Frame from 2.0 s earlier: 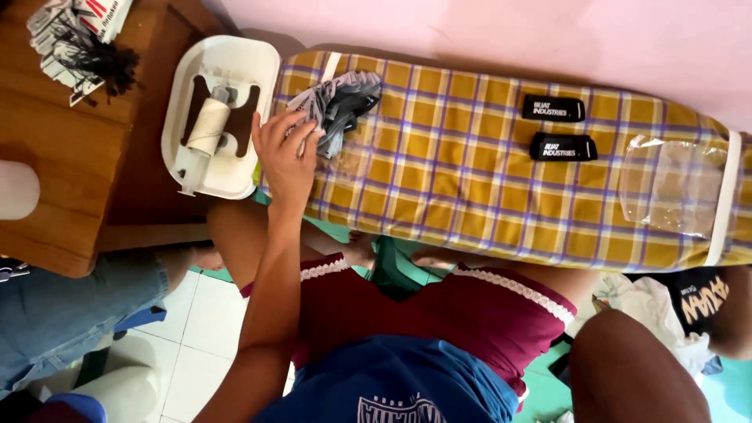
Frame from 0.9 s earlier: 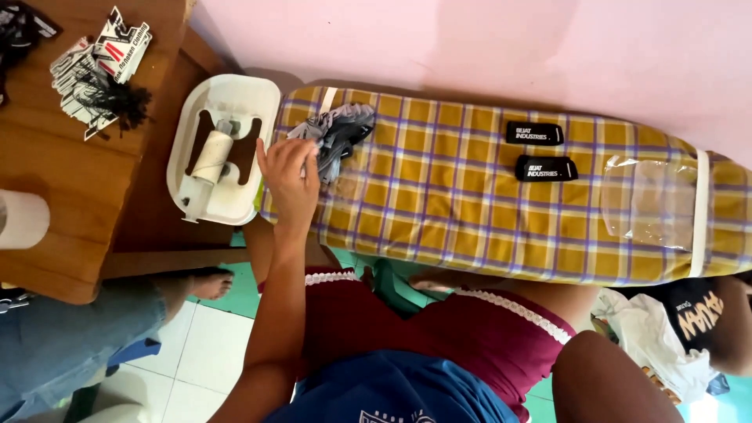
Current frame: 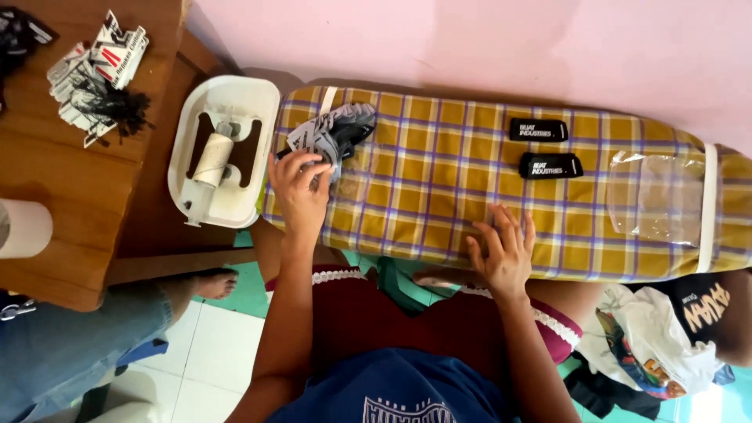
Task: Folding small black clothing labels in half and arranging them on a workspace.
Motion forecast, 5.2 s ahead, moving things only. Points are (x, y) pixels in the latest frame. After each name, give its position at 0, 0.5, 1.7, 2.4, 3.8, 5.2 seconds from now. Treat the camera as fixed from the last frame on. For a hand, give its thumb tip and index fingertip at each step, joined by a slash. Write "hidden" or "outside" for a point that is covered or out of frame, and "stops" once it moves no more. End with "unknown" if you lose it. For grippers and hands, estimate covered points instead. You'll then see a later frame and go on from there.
black clothing label: hidden hidden (299, 157) (452, 206) (450, 203) (449, 197)
left hand: (329, 170)/(328, 171) (343, 170)/(330, 164) (323, 155)/(319, 154) (452, 231)/(454, 224) (447, 222)/(452, 209) (441, 207)/(440, 191)
right hand: (468, 237)/(477, 227) (468, 235)/(477, 228) (470, 233)/(478, 227) (460, 236)/(464, 217) (460, 220)/(462, 216) (445, 214)/(450, 202)

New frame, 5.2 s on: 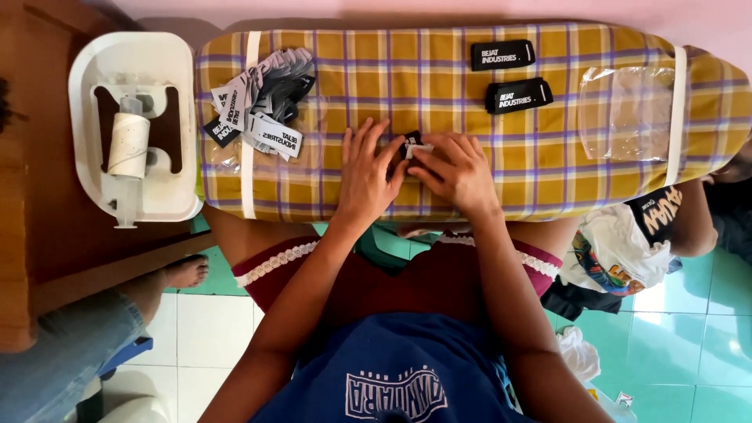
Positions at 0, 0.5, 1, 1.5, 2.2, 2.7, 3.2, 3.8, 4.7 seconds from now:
left hand: (405, 158)/(402, 140) (407, 160)/(397, 126) (408, 162)/(405, 157) (405, 158)/(388, 156) (392, 148)/(379, 112) (391, 145)/(382, 115) (393, 160)/(395, 156) (395, 158)/(390, 121) (399, 172)/(390, 114)
right hand: (411, 165)/(414, 151) (405, 160)/(413, 115) (440, 144)/(425, 146) (450, 136)/(448, 118) (399, 186)/(423, 142) (371, 207)/(395, 145) (388, 196)/(408, 145) (412, 181)/(426, 138) (387, 193)/(425, 120)

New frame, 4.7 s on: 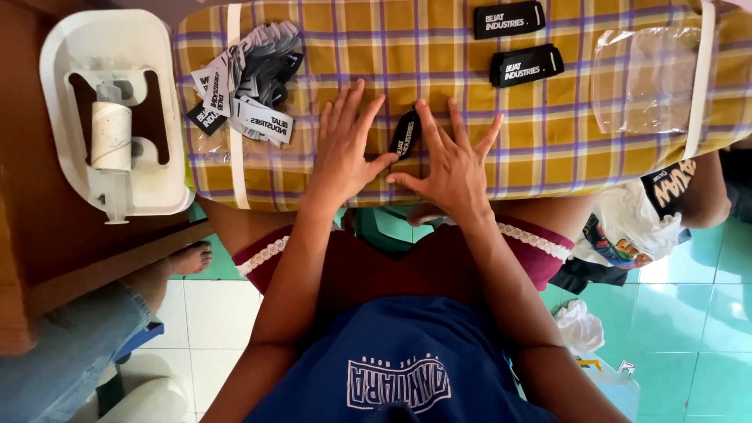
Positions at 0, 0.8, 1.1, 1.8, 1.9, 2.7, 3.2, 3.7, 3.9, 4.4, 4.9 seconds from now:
left hand: (397, 156)/(385, 94) (397, 159)/(405, 106) (399, 157)/(403, 99) (403, 156)/(399, 94) (404, 156)/(400, 91) (386, 147)/(374, 86) (397, 152)/(375, 85) (418, 163)/(410, 113) (445, 189)/(421, 131) (433, 190)/(394, 130) (433, 192)/(393, 130)
right hand: (385, 179)/(423, 100) (401, 153)/(428, 92) (408, 156)/(422, 87) (411, 158)/(435, 66) (411, 158)/(434, 70) (403, 165)/(393, 134) (385, 178)/(399, 125) (400, 169)/(419, 121) (405, 173)/(421, 124) (405, 173)/(435, 124) (395, 182)/(404, 129)

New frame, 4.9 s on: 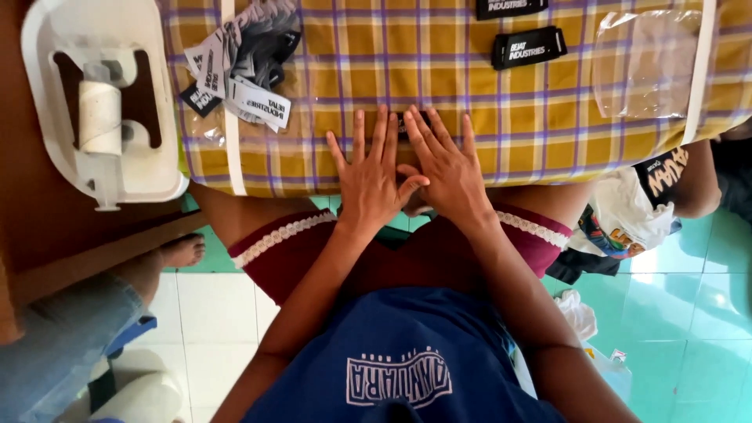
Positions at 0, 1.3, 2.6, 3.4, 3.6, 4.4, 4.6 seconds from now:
black clothing label: (410, 125) (412, 57) (420, 46) stops
left hand: (434, 180)/(394, 117) (401, 195)/(397, 157) (279, 119)/(266, 113) (267, 120)/(246, 106) (272, 121)/(260, 113) (259, 125)/(255, 122) (270, 120)/(259, 123)
right hand: (395, 170)/(406, 115) (389, 115)/(400, 67) (407, 90)/(412, 68) (414, 92)/(417, 77) stops

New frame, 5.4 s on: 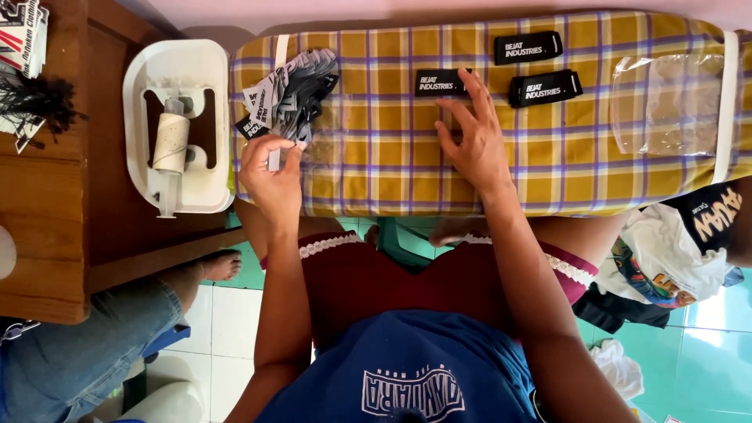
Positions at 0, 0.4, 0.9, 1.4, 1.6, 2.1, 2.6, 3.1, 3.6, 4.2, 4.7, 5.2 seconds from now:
black clothing label: hidden hidden hidden (297, 126) (324, 133) (444, 156) (452, 154) stops
left hand: (299, 143)/(292, 145) (290, 145)/(291, 138) (290, 154)/(285, 147) (289, 140)/(286, 136) (316, 146)/(324, 140) (418, 162)/(421, 137) (431, 179)/(441, 163) (428, 179)/(429, 165) (443, 199)/(432, 143) (456, 190)/(432, 126) (436, 183)/(433, 154) (433, 180)/(430, 173)
right hand: (440, 120)/(438, 104) (440, 120)/(438, 105) (440, 121)/(439, 107) (440, 121)/(439, 108) (435, 124)/(436, 110) (456, 160)/(462, 138) (462, 173)/(469, 154) (459, 172)/(468, 158) (460, 179)/(469, 163) (472, 166)/(475, 172) (465, 169)/(476, 150) (454, 166)/(474, 132)

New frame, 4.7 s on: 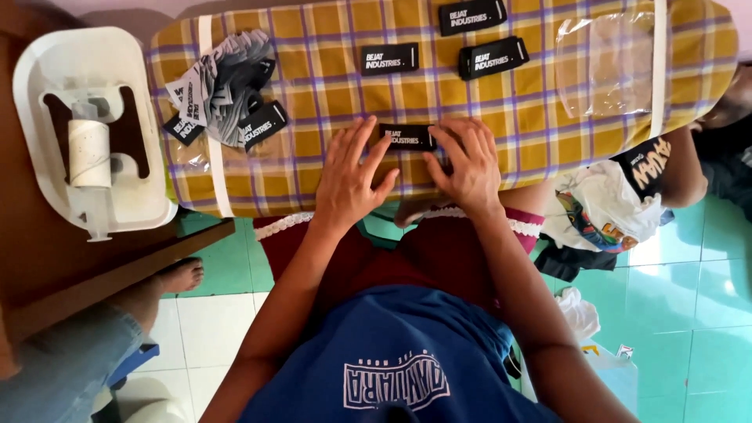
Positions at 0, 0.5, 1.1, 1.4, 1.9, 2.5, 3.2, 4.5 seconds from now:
left hand: (395, 168)/(389, 139) (392, 166)/(387, 158) (392, 162)/(387, 130) (395, 161)/(382, 125) (396, 163)/(382, 113) (397, 163)/(388, 122) (397, 169)/(396, 146) (399, 163)/(389, 127)
right hand: (423, 151)/(431, 131) (411, 149)/(427, 111) (422, 152)/(429, 126) (421, 150)/(425, 137) (422, 158)/(426, 160) (422, 157)/(419, 155) (418, 161)/(421, 150) (399, 164)/(428, 110)

